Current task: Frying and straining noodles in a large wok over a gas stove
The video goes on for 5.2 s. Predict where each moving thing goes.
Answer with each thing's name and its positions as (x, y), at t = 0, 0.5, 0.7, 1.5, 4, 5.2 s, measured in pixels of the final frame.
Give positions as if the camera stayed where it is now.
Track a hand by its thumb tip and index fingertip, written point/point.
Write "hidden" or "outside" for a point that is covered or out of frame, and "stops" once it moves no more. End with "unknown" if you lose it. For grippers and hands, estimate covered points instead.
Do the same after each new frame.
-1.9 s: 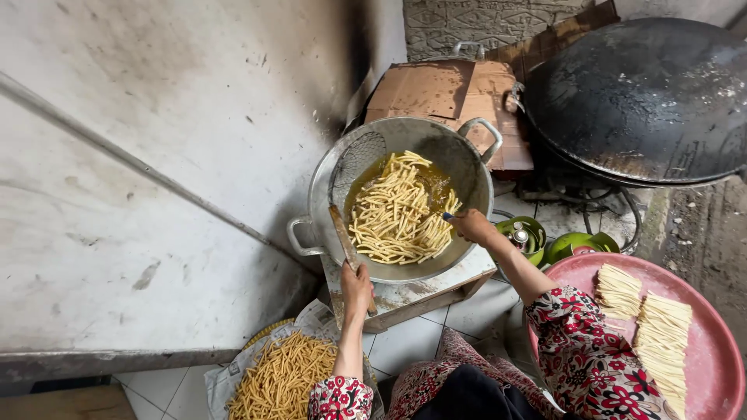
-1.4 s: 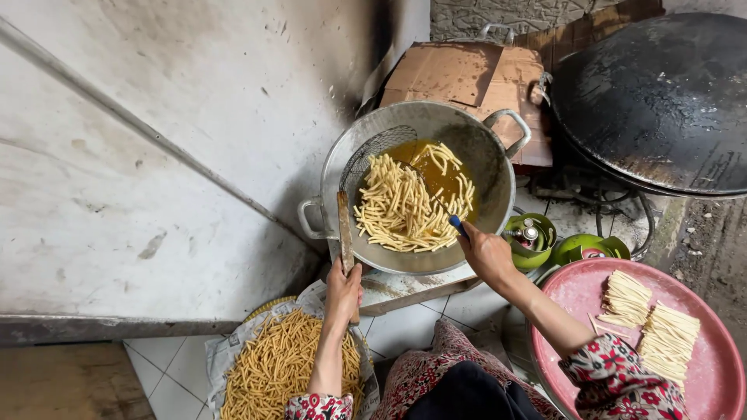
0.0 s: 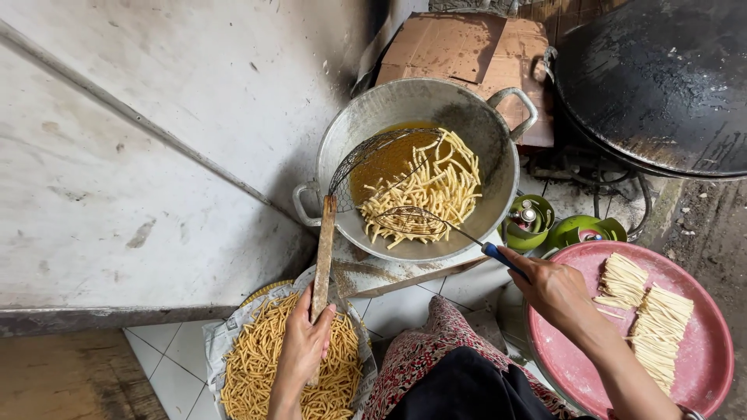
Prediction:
large wire strainer with wooden handle: (338, 196) (329, 189) (335, 180) (337, 177) (416, 192) (415, 200)
small wire skimmer with blue handle: (458, 232) (472, 211) (470, 196) (485, 195) (427, 234) (427, 238)
left hand: (335, 311)/(317, 277) (336, 294)/(325, 269) (343, 286)/(335, 265) (349, 275)/(350, 266) (427, 291)/(434, 290) (428, 294)/(433, 299)
right hand: (514, 272)/(502, 243) (517, 244)/(506, 219) (502, 233)/(497, 208) (521, 245)/(517, 215) (433, 278)/(429, 268) (436, 283)/(430, 274)

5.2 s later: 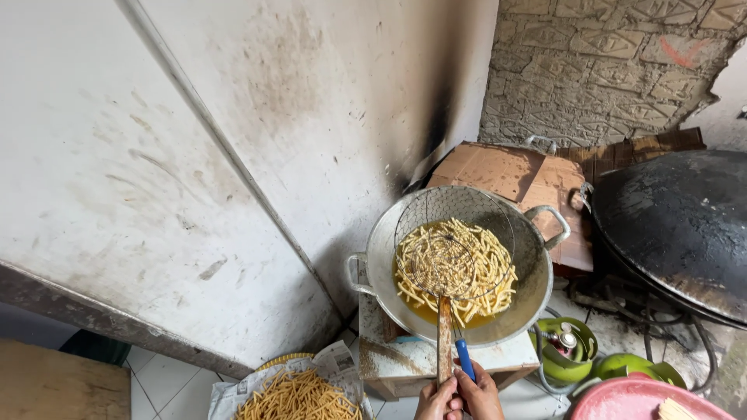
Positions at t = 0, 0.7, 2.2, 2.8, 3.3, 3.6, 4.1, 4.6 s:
large wire strainer with wooden handle: (447, 283) (445, 287) (442, 290) (425, 267) (389, 235) (378, 233) (369, 237) (370, 232)
small wire skimmer with blue handle: (455, 324) (454, 329) (453, 333) (462, 317) (546, 275) (540, 262) (483, 269) (469, 276)
left hand: (453, 379)/(457, 387) (452, 384)/(454, 394) (451, 387)/(453, 396) (427, 363)/(439, 365) (397, 328)/(400, 338) (387, 326)/(390, 337) (380, 329)/(384, 339) (380, 320)/(383, 331)
right hand: (461, 372)/(455, 362) (459, 378)/(454, 369) (459, 381)/(455, 371) (479, 359)/(473, 355) (555, 300)/(561, 283) (546, 278)/(554, 273) (493, 282)/(494, 284) (498, 312)/(502, 287)

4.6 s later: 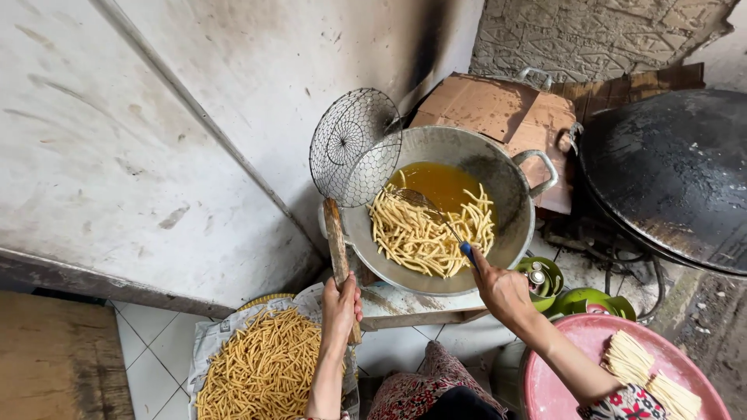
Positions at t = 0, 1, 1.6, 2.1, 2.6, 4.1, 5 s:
large wire strainer with wooden handle: (343, 181) (354, 180) (355, 184) (360, 181) (382, 208) (375, 188) (370, 180)
small wire skimmer with blue handle: (449, 229) (462, 267) (495, 243) (522, 205) (480, 251) (471, 240) (470, 226)
left hand: (353, 276)/(356, 286) (356, 266)/(359, 269) (357, 264)/(355, 271) (366, 260)/(359, 261) (391, 276)/(388, 285) (384, 289)/(379, 286) (378, 290)/(371, 284)
right hand: (476, 266)/(482, 241) (501, 307)/(498, 276) (526, 275)/(523, 252) (534, 239)/(544, 226) (487, 271)/(490, 279) (481, 279)/(489, 266) (482, 279)/(492, 255)

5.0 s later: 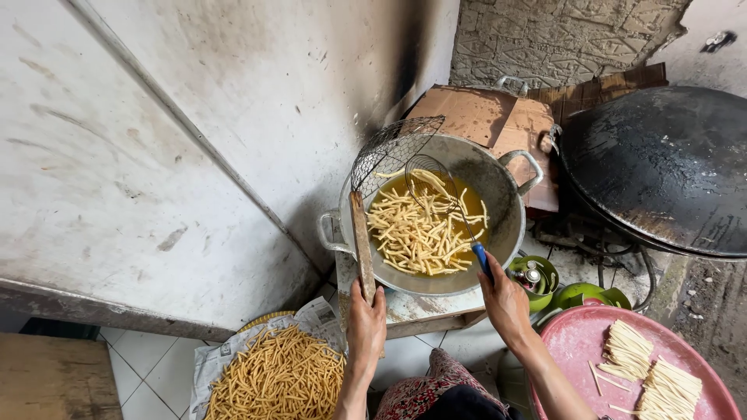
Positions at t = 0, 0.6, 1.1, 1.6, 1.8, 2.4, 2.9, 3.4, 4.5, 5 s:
large wire strainer with wooden handle: (366, 184) (377, 191) (362, 193) (355, 195) (351, 199) (358, 199) (346, 205) (338, 203) (339, 202) (347, 202)
small wire skimmer with blue handle: (466, 224) (469, 224) (457, 237) (463, 252) (491, 236) (506, 227) (460, 231) (437, 235) (475, 251) (502, 209)
batch of pale golden frying noodles: (424, 224) (425, 225) (424, 224) (427, 221) (430, 219) (431, 220) (409, 221) (406, 227) (422, 223) (426, 222)
left hand: (381, 291)/(374, 286) (385, 301)/(372, 286) (374, 302)/(361, 288) (370, 300)/(359, 291) (369, 298)/(359, 293) (373, 295)/(366, 290) (370, 300)/(362, 295) (364, 301)/(357, 289) (365, 299)/(357, 289) (371, 298)/(365, 293)
right hand: (481, 274)/(489, 251) (485, 270)/(489, 241) (477, 280)/(480, 254) (494, 280)/(497, 260) (512, 272)/(516, 249) (512, 233)/(521, 249) (471, 247)/(469, 250) (458, 272)/(464, 250) (506, 285)/(509, 255) (522, 239)/(528, 221)

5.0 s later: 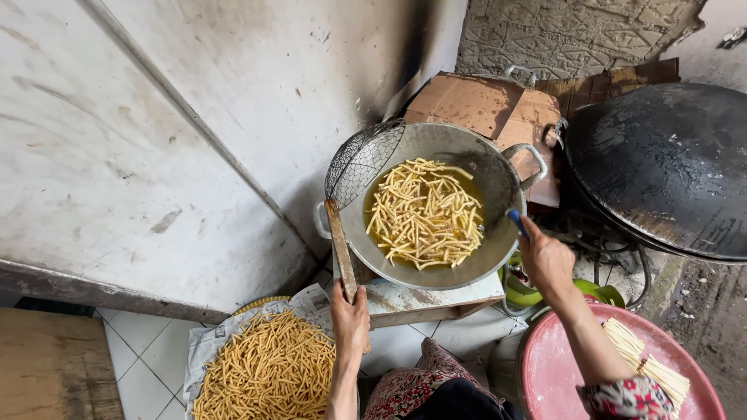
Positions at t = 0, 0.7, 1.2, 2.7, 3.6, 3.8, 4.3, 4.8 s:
large wire strainer with wooden handle: (344, 190) (335, 190) (342, 184) (358, 187) (377, 199) (376, 187) (376, 181) (372, 176)
small wire skimmer with blue handle: (503, 203) (467, 183) (459, 208) (517, 204) (462, 234) (464, 222) (470, 217) (468, 217)
left hand: (365, 289)/(360, 283) (363, 287)/(358, 283) (361, 275)/(356, 271) (371, 270)/(359, 262) (390, 270)/(388, 272) (387, 268)/(384, 266) stops
right hand: (521, 234)/(528, 216) (485, 191)/(481, 186) (506, 231)/(493, 210) (527, 234)/(535, 223) (472, 256)/(472, 254) (473, 252)/(477, 246) (475, 252)/(479, 244) (478, 253)/(484, 241)

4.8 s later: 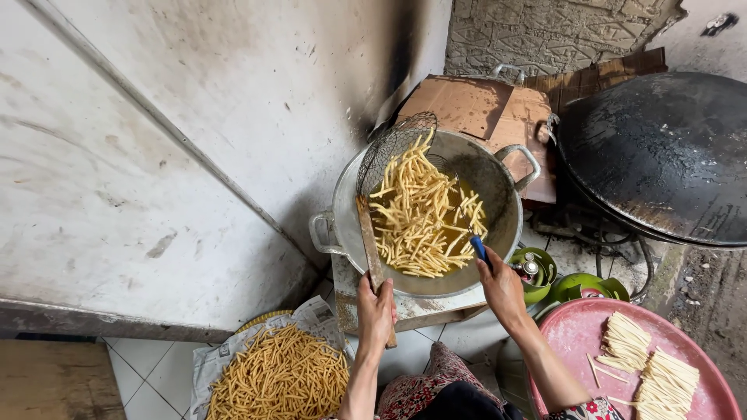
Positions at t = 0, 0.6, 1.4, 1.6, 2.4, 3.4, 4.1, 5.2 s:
large wire strainer with wooden handle: (370, 189) (367, 191) (365, 193) (372, 198) (372, 191) (372, 184) (405, 185) (346, 202)
small wire skimmer with blue handle: (468, 224) (469, 227) (466, 215) (467, 211) (458, 212) (448, 218) (444, 207) (495, 200)
left hand: (393, 281)/(388, 275) (391, 287)/(385, 278) (390, 290)/(385, 285) (391, 298)/(384, 288) (386, 295)/(370, 283) (379, 296)/(357, 278) (389, 299)/(370, 276) (370, 298)/(362, 284)
right hand: (480, 260)/(485, 247) (480, 270)/(487, 251) (486, 268)/(488, 239) (484, 256)/(486, 228) (484, 255)/(479, 231) (482, 254)/(472, 231) (484, 235)/(462, 211) (508, 213)/(512, 212)

